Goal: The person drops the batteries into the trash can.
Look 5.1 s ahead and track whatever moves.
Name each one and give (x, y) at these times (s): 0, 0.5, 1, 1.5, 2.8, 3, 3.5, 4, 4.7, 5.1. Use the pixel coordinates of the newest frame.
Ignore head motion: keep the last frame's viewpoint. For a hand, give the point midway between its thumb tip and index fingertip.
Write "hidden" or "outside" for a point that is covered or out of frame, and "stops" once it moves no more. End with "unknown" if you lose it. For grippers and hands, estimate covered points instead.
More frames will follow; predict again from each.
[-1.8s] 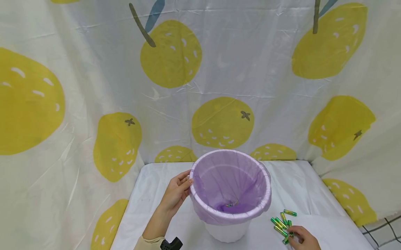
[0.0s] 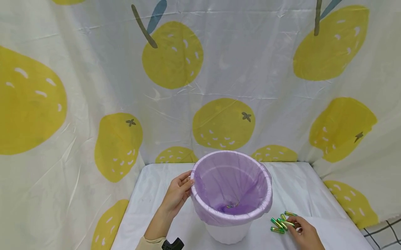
green and gold battery: (288, 223) (290, 214) (290, 204) (288, 191) (271, 171) (265, 169) (250, 165) (218, 204) stops
right hand: (292, 224) (294, 216) (294, 206) (293, 193) (277, 173) (270, 172) (254, 167) (248, 164) (252, 166) (255, 166)

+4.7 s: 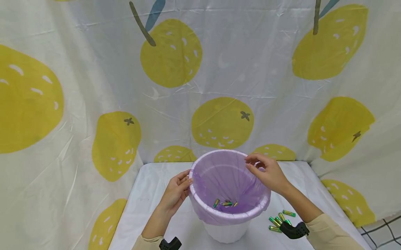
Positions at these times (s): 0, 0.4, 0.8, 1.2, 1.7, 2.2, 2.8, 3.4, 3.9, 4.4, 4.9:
right hand: (251, 165) (254, 165) (261, 165) (266, 167) (273, 169) (278, 173) (279, 179) (281, 188) (280, 193) (281, 201) (279, 209)

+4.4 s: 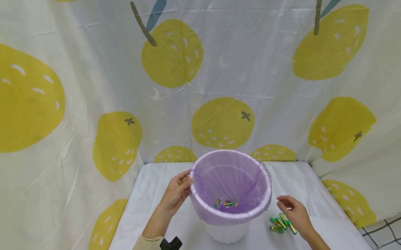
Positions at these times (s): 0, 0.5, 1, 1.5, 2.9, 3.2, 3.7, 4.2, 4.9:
green and gold battery: (276, 229) (276, 229) (276, 229) (277, 229) (280, 221) (282, 217) (283, 215) (284, 211) (284, 205)
right hand: (281, 202) (280, 209) (279, 220) (276, 230) (279, 220) (281, 217) (282, 214) (284, 211) (283, 206)

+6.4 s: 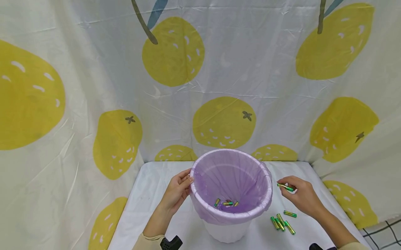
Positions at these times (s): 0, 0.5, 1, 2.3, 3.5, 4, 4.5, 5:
green and gold battery: (285, 187) (286, 180) (280, 173) (241, 162) (222, 206) stops
right hand: (285, 187) (286, 181) (279, 173) (240, 164) (241, 166) (252, 167) (264, 167) (274, 170)

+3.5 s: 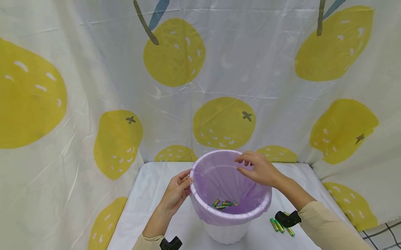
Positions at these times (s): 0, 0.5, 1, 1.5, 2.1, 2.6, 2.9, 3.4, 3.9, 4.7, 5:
right hand: (241, 167) (251, 168) (264, 168) (273, 171) (281, 179) (286, 186) (287, 191) (287, 201) (291, 210) (294, 227) (293, 230)

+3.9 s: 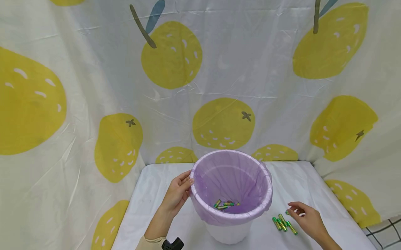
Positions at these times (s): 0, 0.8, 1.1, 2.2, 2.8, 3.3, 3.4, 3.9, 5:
green and gold battery: (291, 227) (291, 227) (292, 227) (296, 225) (294, 225) (294, 223) (295, 223) (293, 203) (284, 167)
right hand: (292, 209) (296, 226) (296, 229) (300, 225) (297, 224) (299, 224) (300, 224) (298, 203) (291, 169)

